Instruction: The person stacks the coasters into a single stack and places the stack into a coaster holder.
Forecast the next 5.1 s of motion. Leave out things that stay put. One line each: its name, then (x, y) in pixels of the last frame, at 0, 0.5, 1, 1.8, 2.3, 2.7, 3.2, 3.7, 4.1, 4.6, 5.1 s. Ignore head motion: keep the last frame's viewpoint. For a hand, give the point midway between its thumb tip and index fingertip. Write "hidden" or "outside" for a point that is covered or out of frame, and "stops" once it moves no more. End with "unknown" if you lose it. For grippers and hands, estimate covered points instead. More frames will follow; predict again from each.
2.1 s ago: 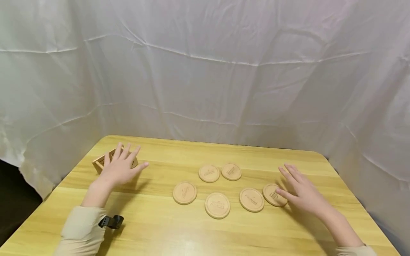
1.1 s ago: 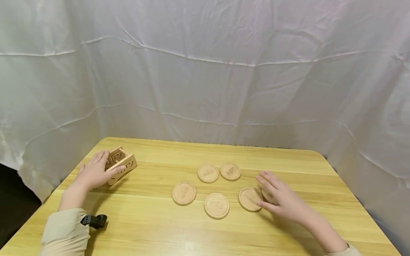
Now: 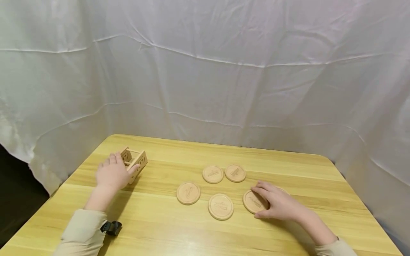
round wooden coaster: (255, 201) (254, 202) (246, 200) (225, 203) (222, 205) stops
right hand: (254, 201) (253, 202) (245, 199) (224, 203) (221, 205) (220, 205) (220, 205) (220, 205) (221, 204) (227, 190) (229, 179)

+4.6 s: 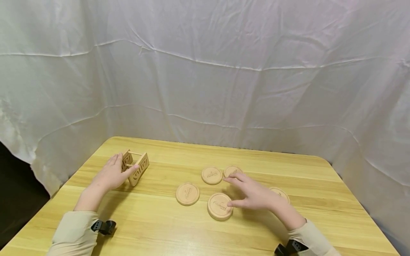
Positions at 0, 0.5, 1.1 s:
right hand: (226, 190) (227, 179) (226, 168)

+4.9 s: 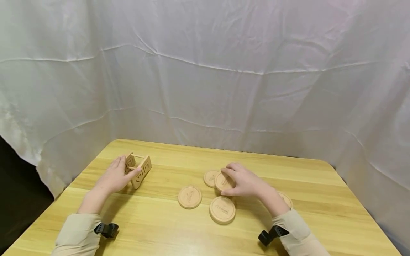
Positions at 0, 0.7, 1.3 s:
round wooden coaster: (226, 181) (224, 193) (223, 201)
right hand: (223, 181) (221, 192) (219, 201)

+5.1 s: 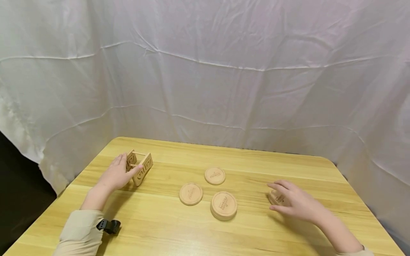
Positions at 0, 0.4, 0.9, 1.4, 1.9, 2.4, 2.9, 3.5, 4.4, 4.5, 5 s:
round wooden coaster: (279, 198) (281, 199) (281, 199) (280, 198) (279, 197) (275, 196) (267, 196) (256, 193) (238, 197) (236, 197) (229, 200)
right hand: (269, 195) (276, 195) (278, 198) (278, 198) (277, 195) (273, 195) (265, 195) (254, 193) (236, 198) (235, 198) (227, 201)

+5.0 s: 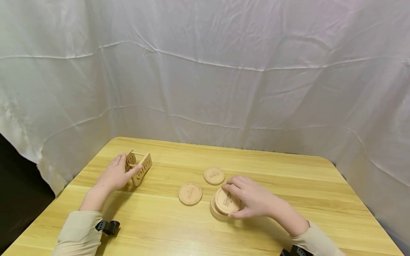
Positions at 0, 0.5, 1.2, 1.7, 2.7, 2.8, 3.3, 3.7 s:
right hand: (227, 201) (223, 202) (223, 203) (222, 202) (224, 192) (224, 190) (221, 177) (217, 173)

